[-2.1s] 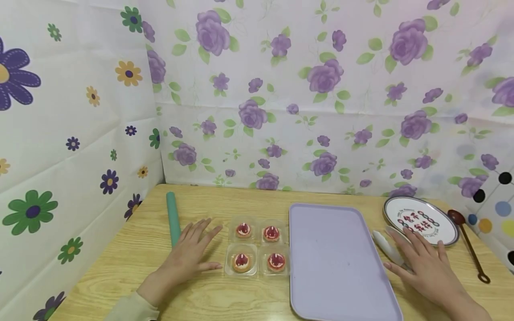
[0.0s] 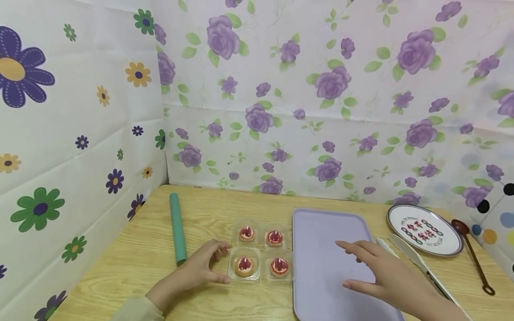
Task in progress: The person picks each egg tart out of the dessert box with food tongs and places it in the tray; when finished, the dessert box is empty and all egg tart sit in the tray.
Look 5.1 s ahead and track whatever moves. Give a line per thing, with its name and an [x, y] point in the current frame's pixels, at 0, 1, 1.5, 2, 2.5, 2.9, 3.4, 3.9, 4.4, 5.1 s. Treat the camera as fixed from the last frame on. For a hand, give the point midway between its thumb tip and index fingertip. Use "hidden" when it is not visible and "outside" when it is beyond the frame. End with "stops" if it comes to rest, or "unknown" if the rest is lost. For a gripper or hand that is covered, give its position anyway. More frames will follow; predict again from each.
right hand: [334, 259] [266, 247] [249, 248] [239, 255] [235, 257] stops

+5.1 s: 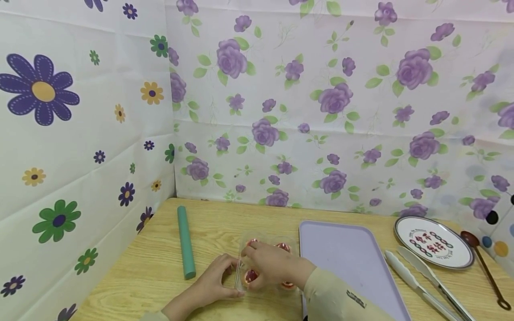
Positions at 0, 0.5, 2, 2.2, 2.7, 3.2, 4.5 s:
clear plastic dessert box lid: [250, 273] [251, 270] [260, 277] [259, 279] [260, 286] [258, 294] [234, 315]
left hand: [242, 277] [242, 275] [242, 264] [250, 269] [258, 287] [251, 290] [226, 312]
right hand: [242, 268] [242, 264] [266, 275] [269, 275] [272, 285] [266, 288] [246, 313]

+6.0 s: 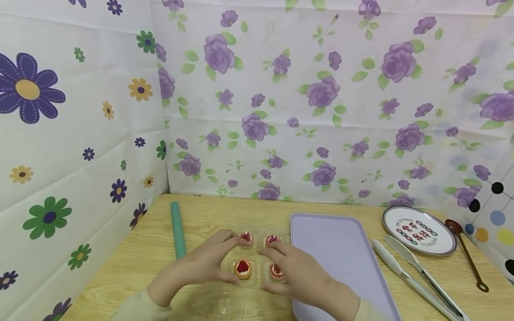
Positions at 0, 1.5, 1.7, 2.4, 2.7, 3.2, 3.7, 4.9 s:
clear plastic dessert box lid: [276, 271] [278, 270] [278, 271] [277, 271] [277, 270] [278, 263] [279, 258] [283, 266]
left hand: [243, 261] [262, 267] [262, 267] [263, 269] [263, 270] [263, 268] [264, 268] [274, 267]
right hand: [257, 265] [266, 263] [266, 264] [264, 261] [263, 262] [270, 255] [277, 251] [287, 258]

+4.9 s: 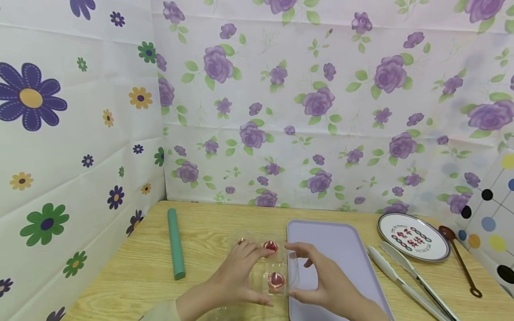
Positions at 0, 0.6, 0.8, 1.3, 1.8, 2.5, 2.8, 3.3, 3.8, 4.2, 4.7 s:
clear plastic dessert box lid: [280, 271] [276, 290] [274, 299] [271, 309] [271, 314] [271, 315] [269, 309] stops
left hand: [271, 273] [265, 288] [262, 294] [262, 305] [260, 309] [260, 307] [255, 302] [244, 280] [231, 248] [229, 239] [230, 240]
right hand: [284, 263] [283, 282] [283, 290] [281, 304] [277, 312] [277, 313] [279, 311] [283, 299] [273, 270] [262, 244] [247, 229]

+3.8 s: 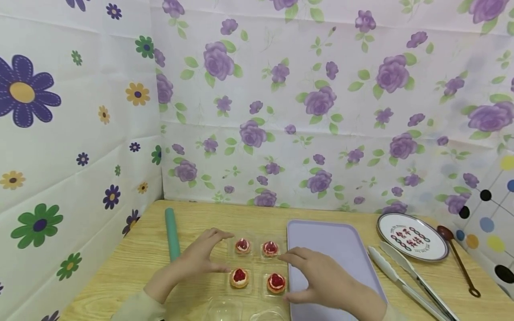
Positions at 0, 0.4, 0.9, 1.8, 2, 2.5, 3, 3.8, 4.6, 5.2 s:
clear plastic dessert box lid: [243, 245] [243, 245] [243, 245] [242, 244] [242, 243] [242, 243] [246, 229] [252, 221] [255, 227] [253, 228]
left hand: [231, 249] [229, 240] [230, 240] [231, 243] [230, 242] [231, 243] [232, 242] [236, 235] [246, 229] [244, 226]
right hand: [275, 272] [263, 245] [248, 230] [236, 240] [234, 241] [234, 239] [239, 229] [252, 217] [254, 220] [257, 219]

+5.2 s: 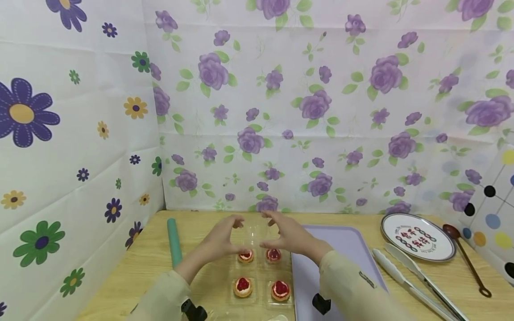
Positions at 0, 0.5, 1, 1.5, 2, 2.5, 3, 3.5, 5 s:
clear plastic dessert box lid: [253, 235] [252, 225] [251, 224] [249, 228] stops
left hand: [245, 232] [241, 223] [242, 223] [239, 225] [238, 227] [235, 223] [240, 221] [250, 229] [261, 249]
right hand: [257, 226] [256, 219] [256, 219] [254, 222] [255, 224] [258, 226] [267, 223] [271, 229] [264, 247]

